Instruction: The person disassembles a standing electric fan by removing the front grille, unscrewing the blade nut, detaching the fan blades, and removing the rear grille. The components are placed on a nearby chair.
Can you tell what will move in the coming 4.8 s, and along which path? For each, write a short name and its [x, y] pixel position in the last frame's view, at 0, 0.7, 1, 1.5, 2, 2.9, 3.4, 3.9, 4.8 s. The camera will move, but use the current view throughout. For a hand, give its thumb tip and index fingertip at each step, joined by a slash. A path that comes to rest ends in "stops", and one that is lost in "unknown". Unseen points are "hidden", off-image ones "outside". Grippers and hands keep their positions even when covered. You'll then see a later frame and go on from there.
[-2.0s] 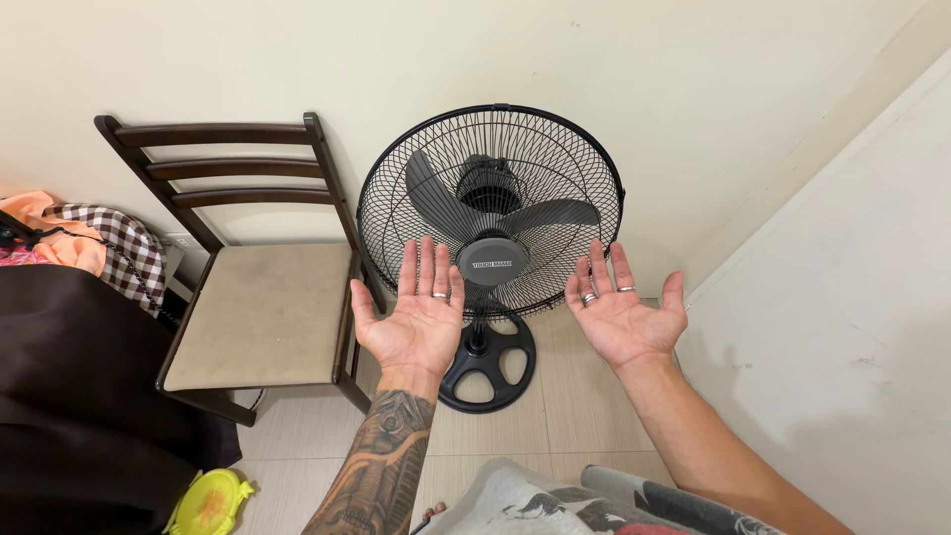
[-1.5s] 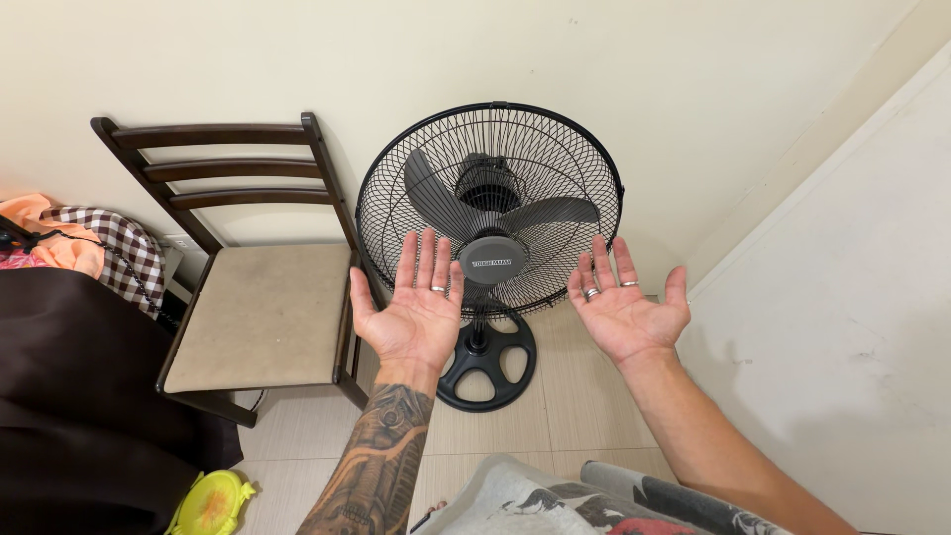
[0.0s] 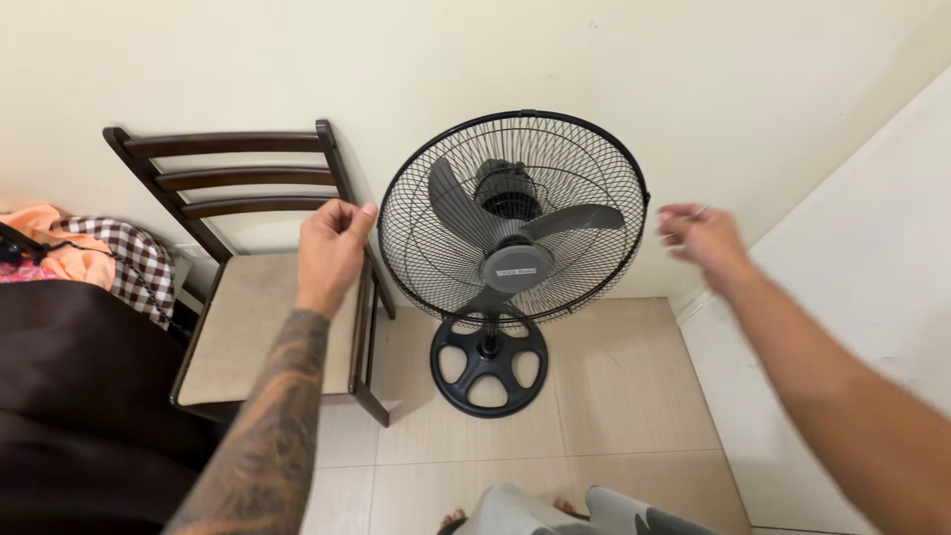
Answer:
black wire front grille with logo disc: [516, 245] [502, 243] [509, 251] [514, 248] [515, 248] [531, 231] [529, 231] [526, 224] [541, 226]
left hand: [371, 210]/[362, 231] [369, 203]/[369, 206] [380, 211]/[377, 222] [379, 231]/[383, 233] [382, 225]/[379, 236] [369, 237]/[404, 266] [365, 247]/[414, 266] [382, 281]/[439, 313] [406, 284]/[416, 303]
right hand: [665, 219]/[660, 214] [645, 202]/[641, 211] [656, 210]/[647, 212] [650, 213]/[644, 219] [654, 213]/[646, 219] [625, 297]/[614, 294] [593, 314]/[586, 311] [614, 289]/[590, 299] [645, 278]/[612, 299]

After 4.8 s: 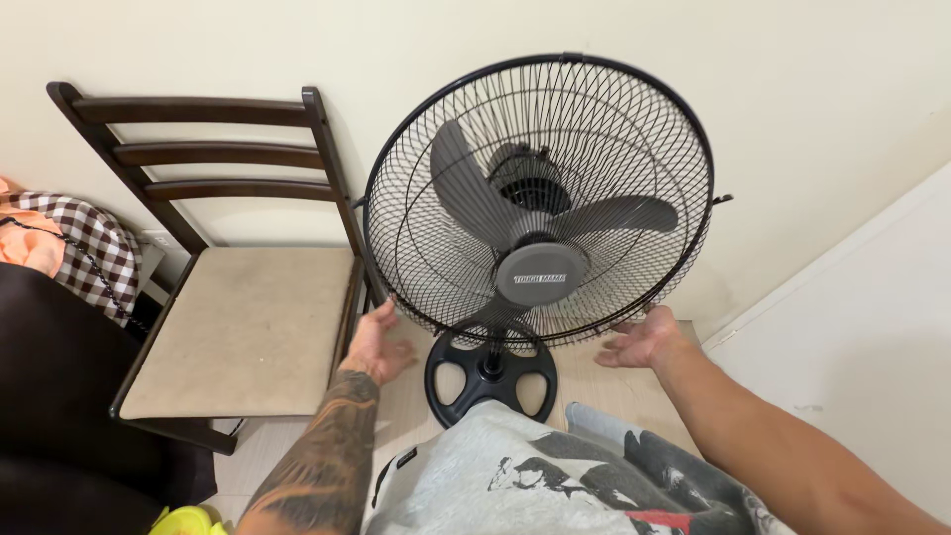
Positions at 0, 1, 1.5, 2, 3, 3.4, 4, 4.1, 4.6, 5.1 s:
black wire front grille with logo disc: [539, 241] [530, 264] [523, 341] outside [231, 386] [260, 323] [271, 318] [264, 332] stops
left hand: [390, 296]/[402, 315] [373, 219]/[368, 236] [336, 305]/[370, 323] outside/[266, 508] [143, 457]/[159, 449] [206, 376]/[216, 375] [225, 359]/[237, 387] [231, 355]/[248, 377] [353, 281]/[386, 294] [457, 249]/[483, 263]
right hand: [650, 301]/[613, 321] [688, 222]/[652, 242] [739, 290]/[665, 303] [636, 392]/[620, 402] [384, 355]/[390, 341] [382, 324]/[377, 328] [383, 337]/[405, 354] [386, 334]/[398, 349] [485, 285]/[472, 293] [606, 271]/[578, 284]

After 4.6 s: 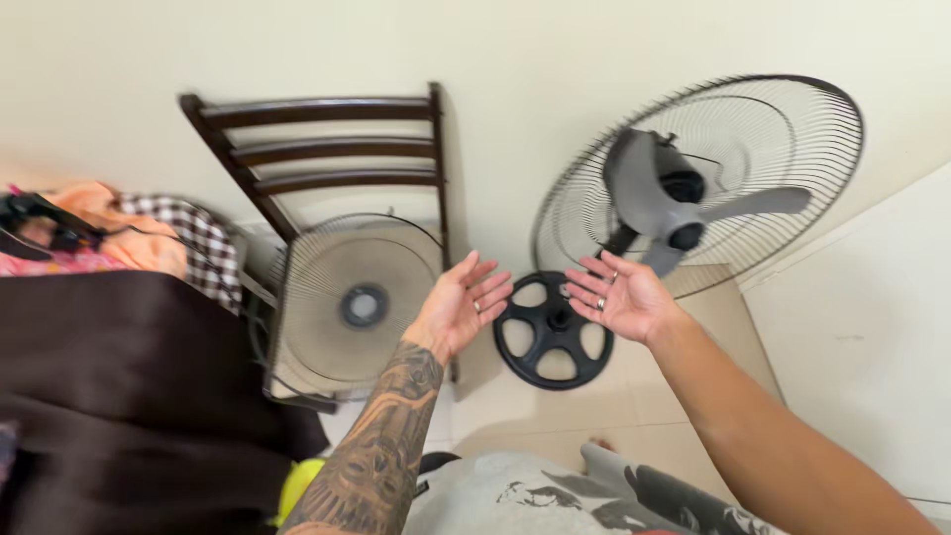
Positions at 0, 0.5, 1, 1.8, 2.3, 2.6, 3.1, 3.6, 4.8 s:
gray three-blade fan propeller: [679, 226] [679, 226] [654, 223] [662, 235] [670, 231] [671, 232] [674, 232] [671, 229] [682, 230]
small black blade nut: [685, 236] [685, 236] [685, 236] [706, 249] [718, 243] [701, 246] [716, 244] [693, 246] [703, 244]
left hand: [470, 255]/[494, 266] [593, 217]/[604, 229] [617, 234]/[601, 235] [637, 228]/[616, 247] [640, 226]/[625, 236] [640, 229]/[629, 241] [638, 226]/[633, 244] [645, 225]/[624, 239] [646, 221]/[629, 231]
right hand: [604, 252]/[580, 260] [733, 232]/[696, 246] [675, 241]/[649, 267] [646, 247]/[645, 259] [656, 237]/[645, 266] [642, 245]/[642, 258] [650, 244]/[653, 262] [627, 262]/[641, 263] [653, 240]/[647, 253]

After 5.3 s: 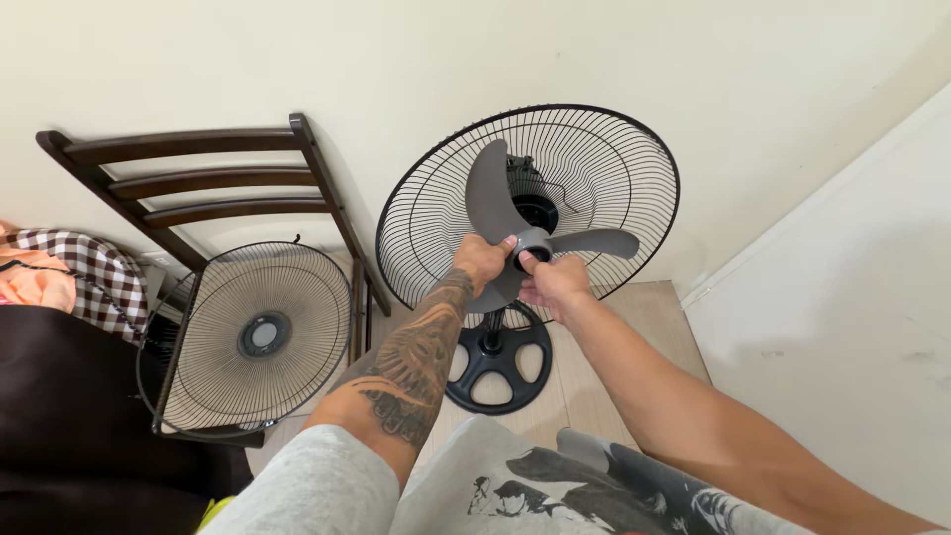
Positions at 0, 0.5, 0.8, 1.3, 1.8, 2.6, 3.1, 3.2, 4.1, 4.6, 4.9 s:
small black blade nut: [532, 260] [537, 253] [532, 252] [530, 255] [527, 256] [531, 267] [480, 331] [434, 330] [332, 354] [280, 364] [280, 364]
left hand: [514, 236]/[497, 249] [515, 235]/[504, 252] [506, 242]/[491, 253] [509, 256]/[535, 272] [500, 250]/[541, 274] [509, 260]/[535, 264] [475, 331]/[470, 322] [422, 336]/[427, 328] [297, 336]/[336, 356] [345, 310]/[385, 318] [470, 275]/[474, 276]
right hand: [523, 253]/[529, 270] [546, 256]/[519, 265] [551, 242]/[553, 264] [552, 259]/[562, 274] [553, 259]/[565, 272] [543, 254]/[551, 265] [483, 314]/[476, 311] [440, 322]/[432, 318] [350, 338]/[361, 341] [402, 297]/[396, 307] [534, 258]/[537, 253]

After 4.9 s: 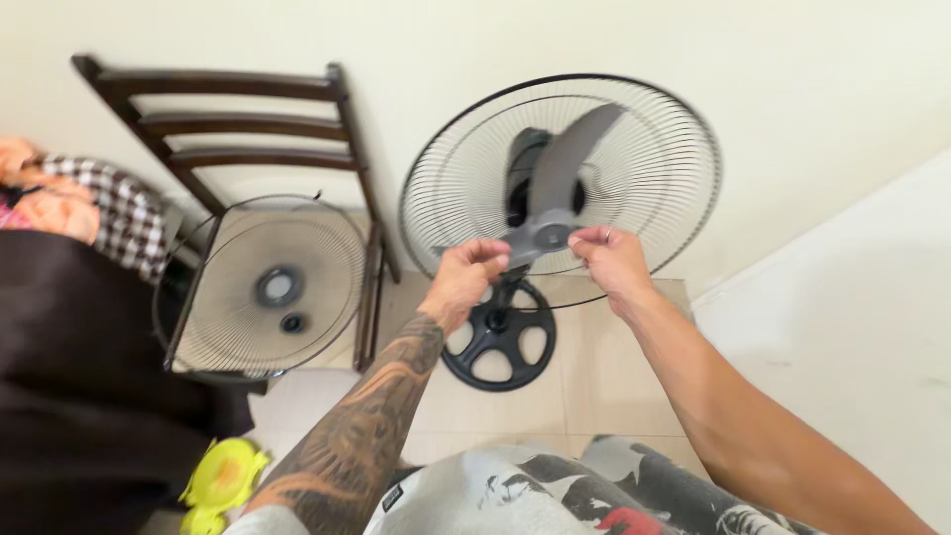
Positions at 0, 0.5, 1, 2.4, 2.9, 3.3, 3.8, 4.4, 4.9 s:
gray three-blade fan propeller: [551, 230] [555, 218] [556, 225] [588, 258] [600, 252] [578, 307] [404, 336] [283, 261] [323, 272]
left hand: [504, 251]/[505, 253] [555, 247]/[542, 212] [548, 250]/[544, 220] [525, 176]/[564, 253] [528, 276]/[535, 285] [494, 334]/[504, 278] [355, 383]/[371, 372] [214, 317]/[218, 314] [261, 293]/[260, 304]
right hand: [571, 241]/[573, 236] [555, 248]/[568, 213] [559, 252]/[573, 222] [630, 234]/[605, 245] [635, 256]/[614, 228] [614, 310]/[583, 272] [449, 318]/[426, 296] [380, 251]/[376, 250] [391, 267]/[396, 263]

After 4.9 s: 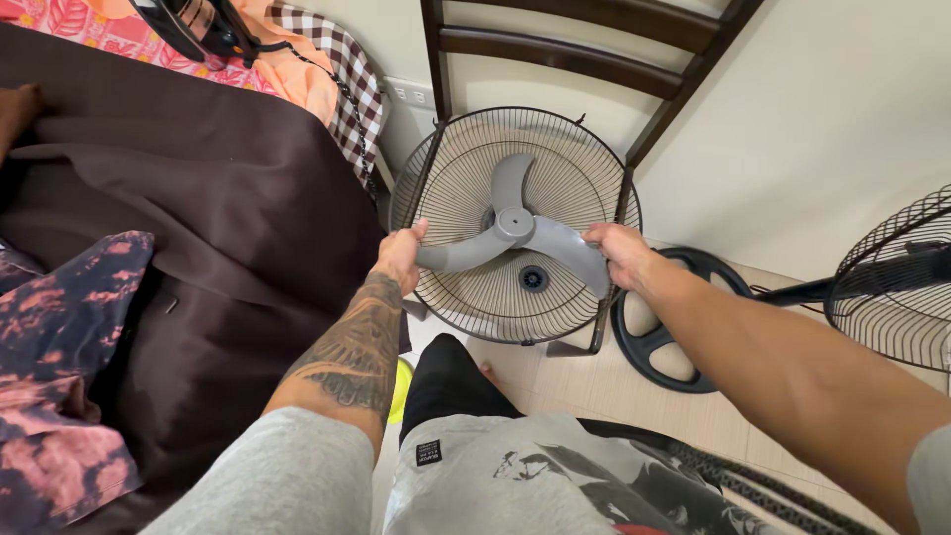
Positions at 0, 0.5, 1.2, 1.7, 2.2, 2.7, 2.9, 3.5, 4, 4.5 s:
gray three-blade fan propeller: [514, 224] [493, 241] stops
left hand: [425, 224]/[412, 232] [580, 236]/[583, 242] [940, 265]/[920, 267] [862, 252]/[877, 262] [908, 264]/[901, 269] outside/[938, 265] outside/[947, 252] [922, 231]/[913, 243] [894, 242]/[897, 267] [924, 247]/[902, 269]
right hand: [585, 235]/[584, 229] [718, 274]/[699, 262] outside outside/[931, 276] outside/[926, 284] outside/[917, 253] outside/[908, 243] [927, 234]/[905, 243] outside outside/[912, 264]

